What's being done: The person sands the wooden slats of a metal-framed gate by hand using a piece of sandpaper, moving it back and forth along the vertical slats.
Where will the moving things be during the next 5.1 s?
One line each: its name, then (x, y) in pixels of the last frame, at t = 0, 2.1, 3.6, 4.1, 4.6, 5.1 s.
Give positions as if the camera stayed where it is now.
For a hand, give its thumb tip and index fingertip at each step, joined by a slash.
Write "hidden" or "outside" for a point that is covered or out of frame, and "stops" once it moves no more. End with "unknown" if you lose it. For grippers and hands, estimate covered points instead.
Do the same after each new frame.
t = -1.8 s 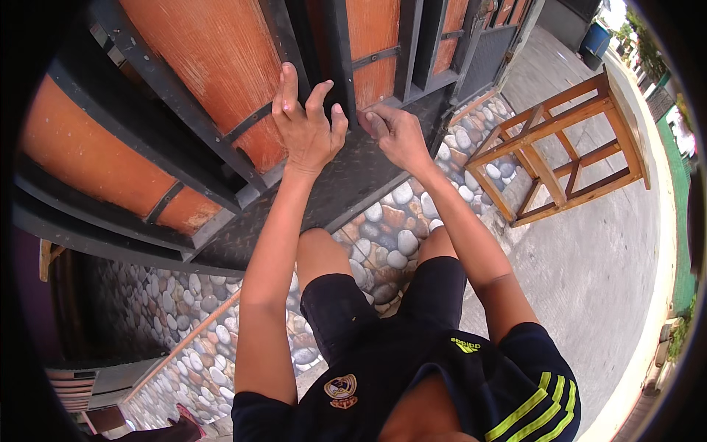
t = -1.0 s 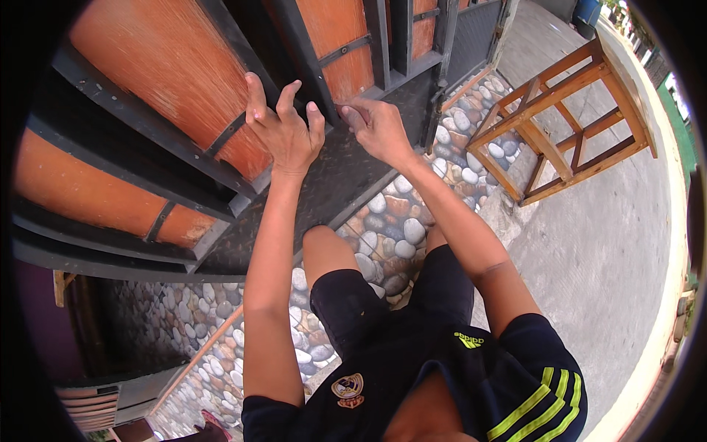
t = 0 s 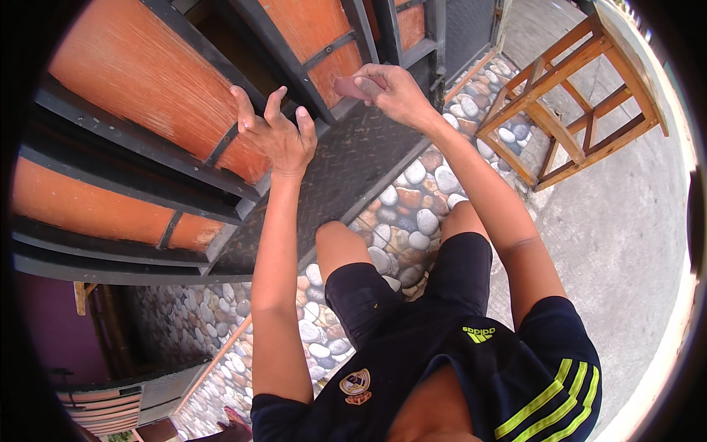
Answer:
small piece of sandpaper: (351, 87) (407, 265) (348, 106) (347, 106) (376, 88) (374, 121)
left hand: (302, 105)/(279, 84) (305, 132)/(264, 104) (313, 106)/(290, 86) (308, 104)/(288, 83) (315, 103)/(293, 81) (306, 106)/(284, 85)
right hand: (354, 91)/(352, 92) (408, 267)/(410, 263) (373, 122)/(351, 109) (375, 124)/(350, 107) (393, 120)/(363, 96) (375, 145)/(370, 119)

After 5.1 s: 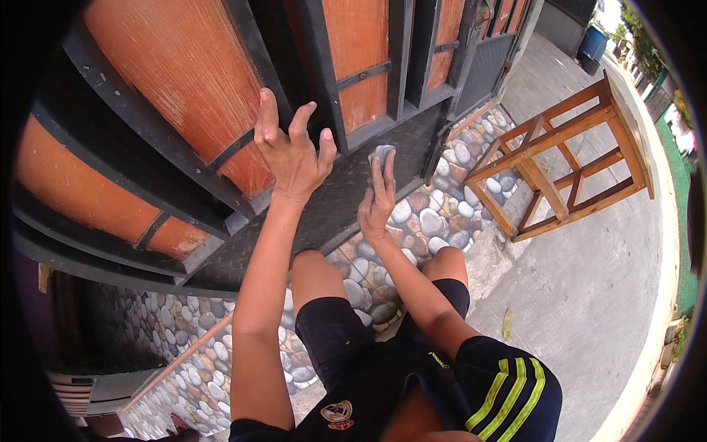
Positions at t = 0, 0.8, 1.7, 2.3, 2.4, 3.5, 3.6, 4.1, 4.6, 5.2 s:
small piece of sandpaper: (382, 156) (323, 161) (376, 133) (332, 164) (347, 155) (374, 131) (348, 153) (348, 157) (350, 154) (360, 137)
left hand: (327, 128)/(311, 100) (305, 146)/(293, 108) (315, 149)/(301, 108) (317, 152)/(296, 106) (317, 152)/(296, 107) (320, 149)/(305, 108) (318, 148)/(307, 108) (317, 150)/(306, 109) (320, 149)/(312, 112) (325, 148)/(316, 112)
right hand: (377, 180)/(379, 153) (337, 180)/(324, 165) (365, 156)/(360, 138) (341, 182)/(324, 170) (350, 174)/(337, 159) (363, 163)/(362, 139) (347, 176)/(341, 155) (339, 183)/(336, 163) (344, 173)/(344, 156) (337, 170)/(350, 133)

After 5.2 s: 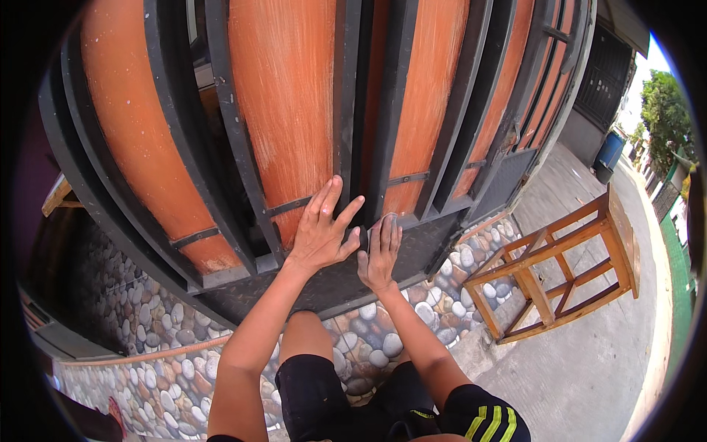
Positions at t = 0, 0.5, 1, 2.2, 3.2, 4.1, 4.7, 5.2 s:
small piece of sandpaper: (386, 225) (385, 224) (390, 215) (388, 120) hidden hidden hidden hidden
right hand: (358, 248)/(378, 220) (382, 230)/(384, 223) (379, 213)/(386, 208) (370, 124)/(411, 84) (370, 125)/(415, 91) (371, 139)/(399, 101) (379, 60)/(405, 14) (379, 16)/outside

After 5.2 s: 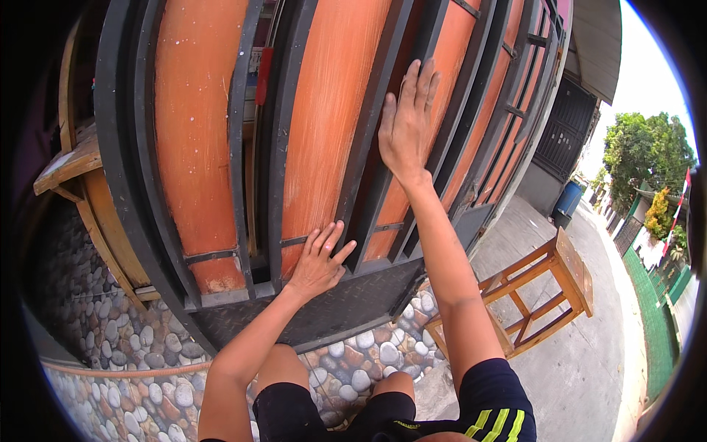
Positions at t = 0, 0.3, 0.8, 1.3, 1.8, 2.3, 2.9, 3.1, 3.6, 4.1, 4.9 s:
right hand: (394, 98)/(419, 65) (414, 55)/(442, 28) (431, 9)/outside outside outside (431, 21)/outside (425, 21)/outside (408, 69)/(436, 40) (407, 91)/(432, 59) (393, 112)/(422, 80) (345, 248)/(361, 224)

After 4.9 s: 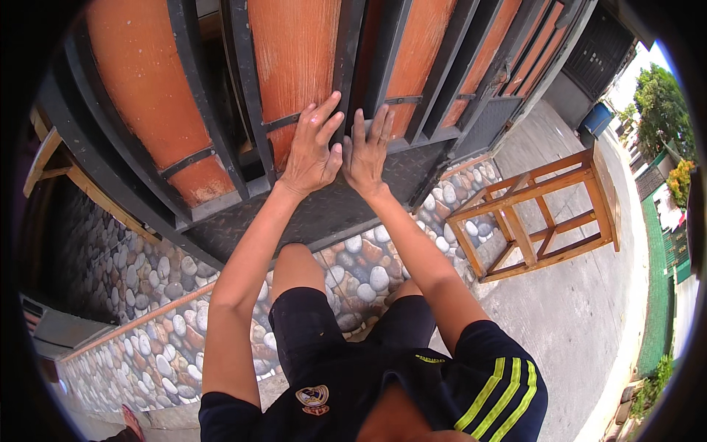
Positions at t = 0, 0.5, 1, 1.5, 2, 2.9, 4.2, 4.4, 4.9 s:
left hand: (338, 145)/(342, 112) outside outside outside outside outside outside outside outside
right hand: (346, 130)/(361, 100) (357, 104)/(375, 73) unknown

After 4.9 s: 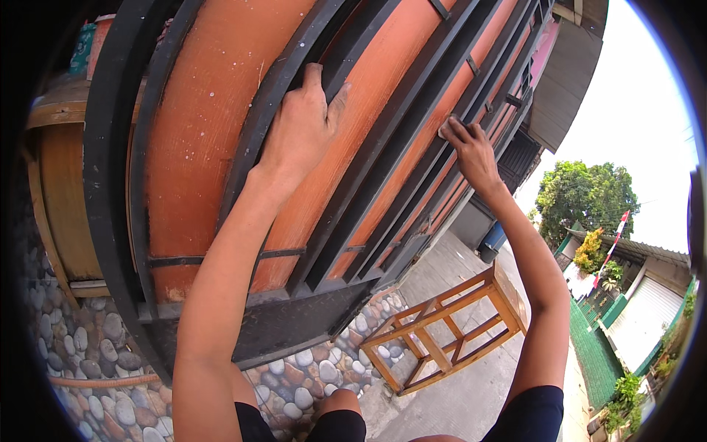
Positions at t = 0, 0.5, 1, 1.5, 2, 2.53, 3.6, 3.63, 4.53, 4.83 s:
small piece of sandpaper: (446, 128) (470, 92) (477, 83) (463, 102) (460, 104) (486, 62) (476, 58) (474, 55) (472, 62) (471, 62)
right hand: (465, 145)/(448, 127) (481, 116)/(465, 97) (497, 103)/(480, 87) (474, 123)/(459, 104) (476, 120)/(461, 102) (477, 70)/(482, 60) (475, 68)/(481, 58) (472, 67)/(478, 58) (464, 71)/(474, 61) (466, 70)/(472, 61)

